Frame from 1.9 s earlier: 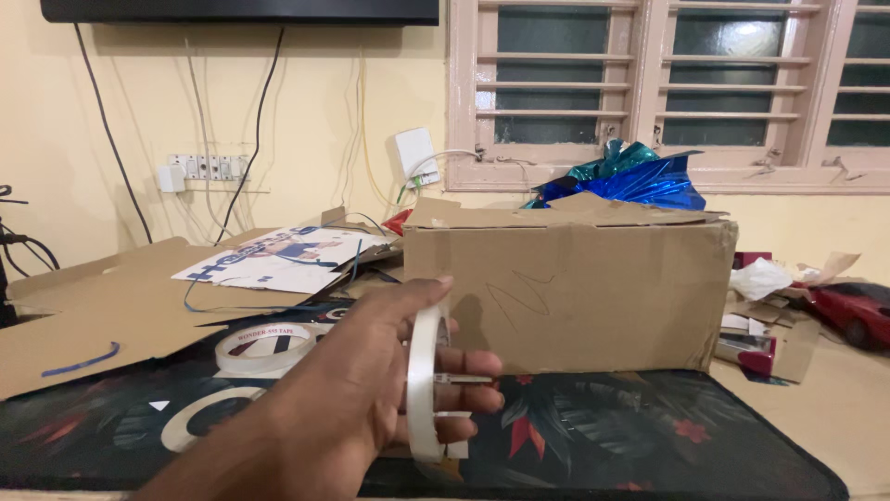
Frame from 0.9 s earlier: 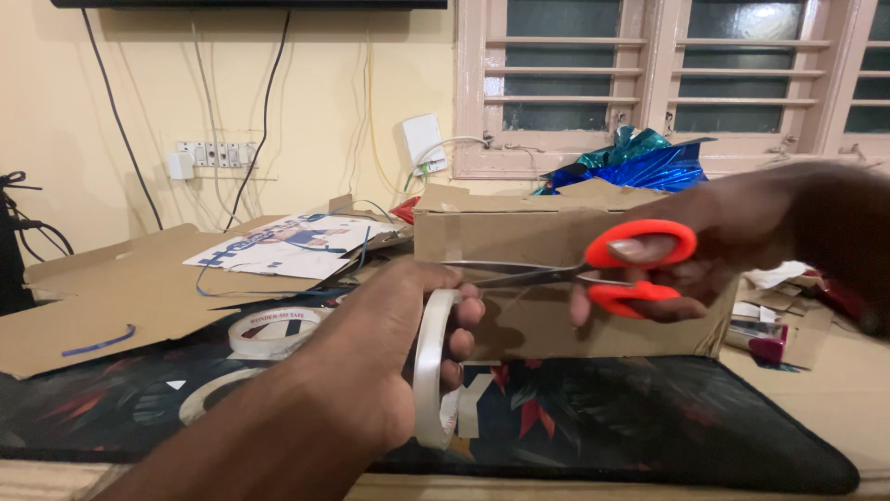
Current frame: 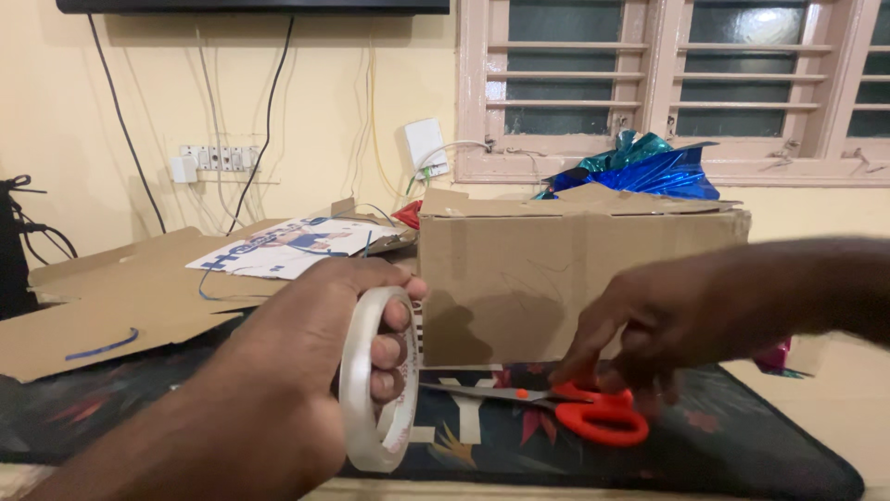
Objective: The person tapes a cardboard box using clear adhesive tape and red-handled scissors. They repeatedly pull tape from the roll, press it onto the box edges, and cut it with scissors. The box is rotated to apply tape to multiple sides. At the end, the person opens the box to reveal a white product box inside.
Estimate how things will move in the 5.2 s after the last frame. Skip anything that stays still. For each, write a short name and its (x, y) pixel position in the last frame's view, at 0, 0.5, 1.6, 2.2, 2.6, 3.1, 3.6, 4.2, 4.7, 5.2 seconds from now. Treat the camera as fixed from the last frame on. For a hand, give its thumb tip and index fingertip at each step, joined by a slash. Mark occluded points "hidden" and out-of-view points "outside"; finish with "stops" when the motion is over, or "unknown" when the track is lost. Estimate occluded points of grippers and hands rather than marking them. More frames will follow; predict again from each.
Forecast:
clear adhesive tape roll: (380, 379) (409, 382) (451, 357) (552, 282) (550, 281) (508, 323) (501, 333) (497, 351) (497, 355) (500, 338)
left hand: (406, 283)/(409, 300) (432, 285)/(440, 303) (463, 261)/(479, 307) (544, 219)/(556, 267) (585, 256)/(580, 287) (519, 253)/(549, 290) (495, 254)/(533, 290) (504, 269)/(540, 318) (499, 279)/(526, 317) (511, 283)/(536, 332)
right hand: (603, 363)/(553, 378) (458, 254)/(445, 210) (473, 236)/(490, 268) (534, 170)/(547, 207) (524, 176)/(534, 204) (502, 167)/(505, 174) (483, 174)/(488, 185) (476, 205)/(486, 209) (489, 195)/(499, 207) (474, 231)/(498, 227)

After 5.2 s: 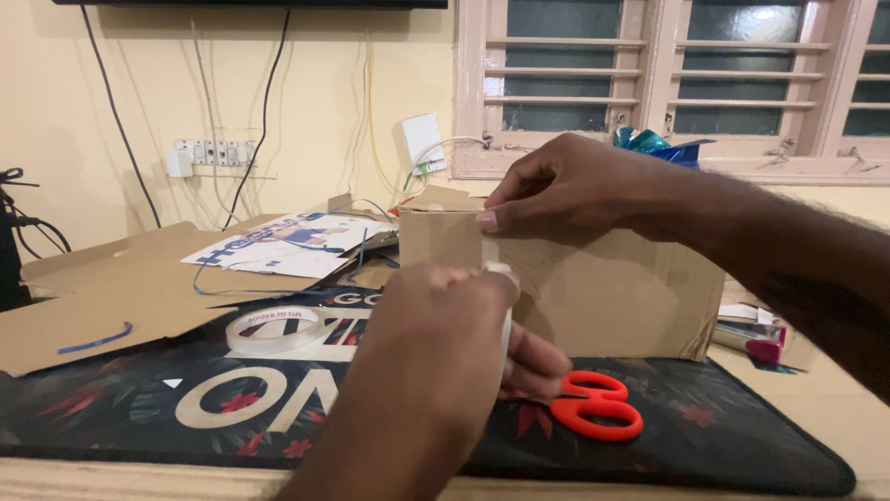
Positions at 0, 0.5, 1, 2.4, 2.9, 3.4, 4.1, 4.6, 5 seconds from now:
clear adhesive tape roll: (498, 334) (475, 371) (466, 370) (471, 382) (422, 400) (448, 389) (503, 353) (483, 323) (454, 299)
red-handled scissors: (553, 398) (553, 398) (563, 408) (607, 308) (579, 406) stops
left hand: (510, 279)/(535, 328) (490, 282)/(499, 318) (482, 280)/(497, 320) (486, 298)/(491, 317) (446, 302)/(449, 328) (470, 284)/(475, 316) (531, 249)/(547, 291) (494, 216)/(524, 265) (467, 230)/(496, 266)
right hand: (472, 226)/(497, 223) (512, 219)/(515, 196) (619, 436)/(584, 391) (650, 341)/(600, 319) (526, 217)/(520, 209) (533, 215)/(570, 145) (590, 186)/(583, 208) (520, 211)/(529, 224) (484, 145)/(493, 155)

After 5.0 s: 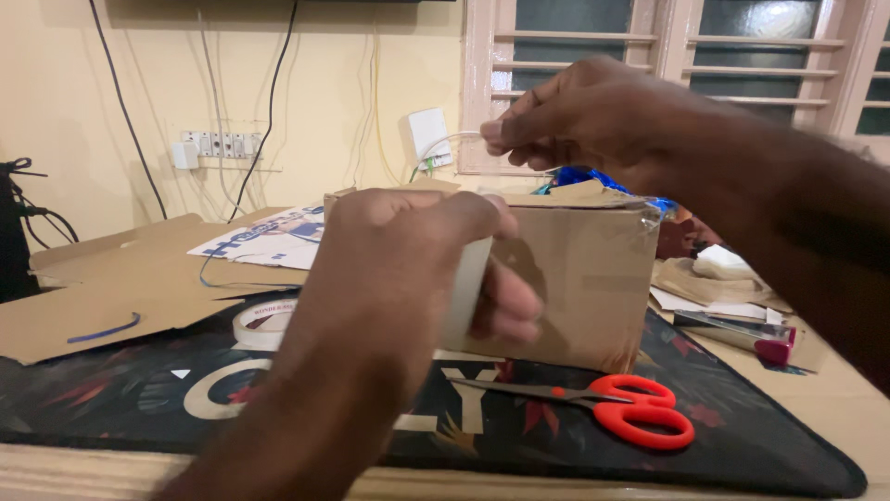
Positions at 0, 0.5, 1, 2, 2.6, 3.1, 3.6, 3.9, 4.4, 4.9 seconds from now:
clear adhesive tape roll: (467, 289) (455, 289) (529, 298) (541, 316) (532, 325) (531, 316) (520, 332) (540, 356) (550, 363) (523, 349)
red-handled scissors: (588, 399) (588, 399) (588, 399) (588, 399) (588, 399) (588, 399) (588, 399) (588, 399) (615, 403) (687, 393)
left hand: (481, 220)/(509, 257) (458, 213)/(494, 263) (532, 215)/(567, 258) (551, 243)/(587, 285) (539, 253)/(572, 291) (535, 255)/(564, 296) (540, 252)/(569, 302) (534, 274)/(546, 305) (559, 278)/(568, 324) (537, 268)/(544, 307)
right hand: (495, 136)/(504, 147) (491, 159)/(503, 169) (523, 164)/(525, 172) (515, 200)/(523, 205) (519, 204)/(528, 203) (523, 208)/(522, 210) (519, 193)/(532, 215) (553, 143)/(553, 149) (670, 428)/(640, 387) (771, 400)/(697, 381)

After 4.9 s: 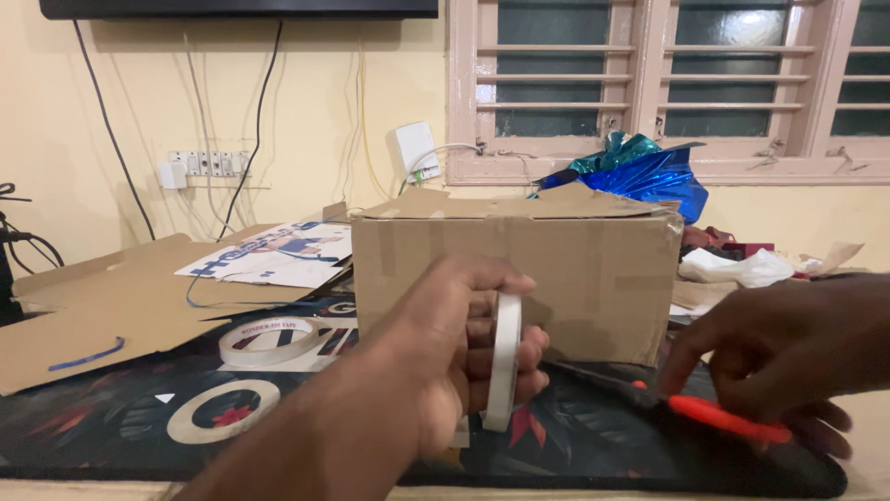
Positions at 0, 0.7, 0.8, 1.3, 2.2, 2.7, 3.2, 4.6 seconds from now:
clear adhesive tape roll: (503, 360) (496, 365) (496, 364) (500, 364) (449, 386) (464, 382) (489, 365) (614, 276)
red-handled scissors: (665, 398) (681, 290) (653, 284) (605, 286) (590, 404) stops
left hand: (515, 280)/(524, 317) (503, 275)/(518, 297) (508, 276)/(523, 298) (511, 279)/(522, 296) (478, 285)/(464, 310) (496, 278)/(473, 317) (513, 265)/(530, 304) (624, 268)/(637, 278)
right hand: (748, 401)/(679, 384) (712, 327)/(669, 327) (691, 300)/(655, 312) (642, 308)/(602, 304) (543, 211)/(536, 205) (489, 260)/(500, 216) (530, 236)/(536, 269) (634, 212)/(636, 223)

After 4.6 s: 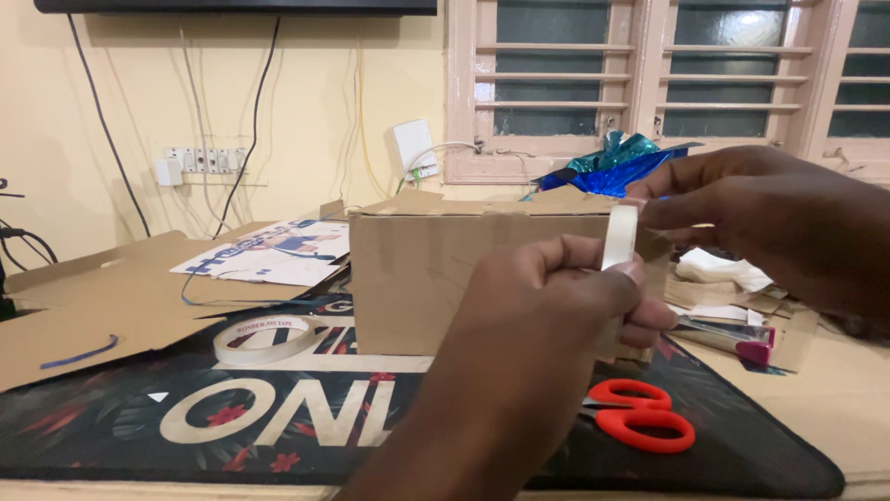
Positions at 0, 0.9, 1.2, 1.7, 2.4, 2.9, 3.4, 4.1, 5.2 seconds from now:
clear adhesive tape roll: (617, 278) (618, 320) (634, 334) (616, 339) (606, 360) (585, 368) (602, 369) (593, 365) (588, 377)
red-handled scissors: (591, 406) (591, 406) (591, 406) (591, 406) (591, 406) (591, 406) (629, 419) (766, 408) (692, 302)
left hand: (628, 271)/(640, 281) (644, 262)/(670, 296) (643, 241)/(681, 269) (614, 247)/(660, 283) (598, 273)/(641, 304) (593, 295)/(637, 323) (596, 281)/(618, 326) (588, 274)/(605, 313) (580, 287)/(584, 302)
right hand: (636, 214)/(638, 225) (590, 162)/(587, 167) (583, 166)/(585, 174) (564, 196)/(574, 208) (611, 166)/(611, 157) (649, 321)/(650, 297) (664, 421)/(644, 394) (834, 415)/(749, 392) (730, 327)/(680, 310)

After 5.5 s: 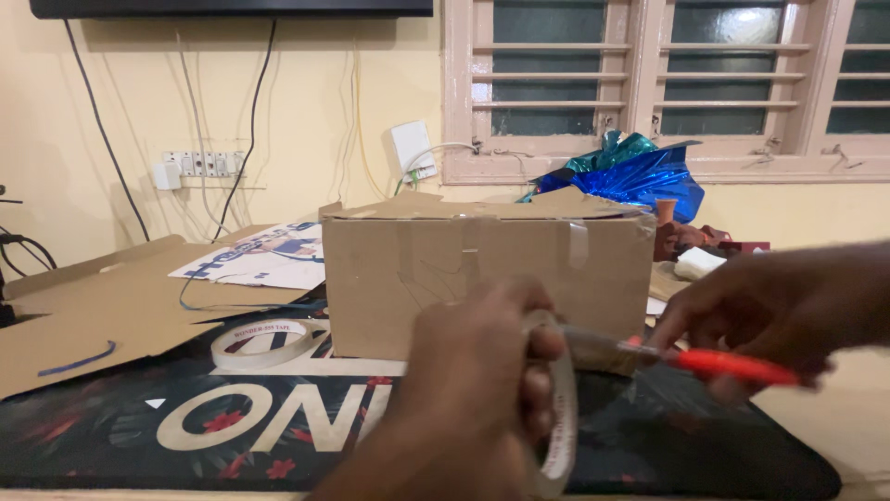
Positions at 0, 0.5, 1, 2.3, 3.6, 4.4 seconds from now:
clear adhesive tape roll: (545, 404) (492, 408) (502, 407) (505, 389) (477, 369) (390, 346)
red-handled scissors: (661, 355) (572, 403) (572, 403) (572, 403) (564, 399) (523, 403)
left hand: (538, 292)/(545, 320) (489, 294)/(491, 324) (494, 303)/(496, 330) (499, 286)/(499, 312) (475, 276)/(480, 299) (396, 256)/(394, 292)
right hand: (712, 389)/(657, 359) (613, 314)/(623, 314) (586, 254)/(580, 286) (596, 266)/(642, 276) (571, 410)/(562, 388) (441, 342)/(446, 288)

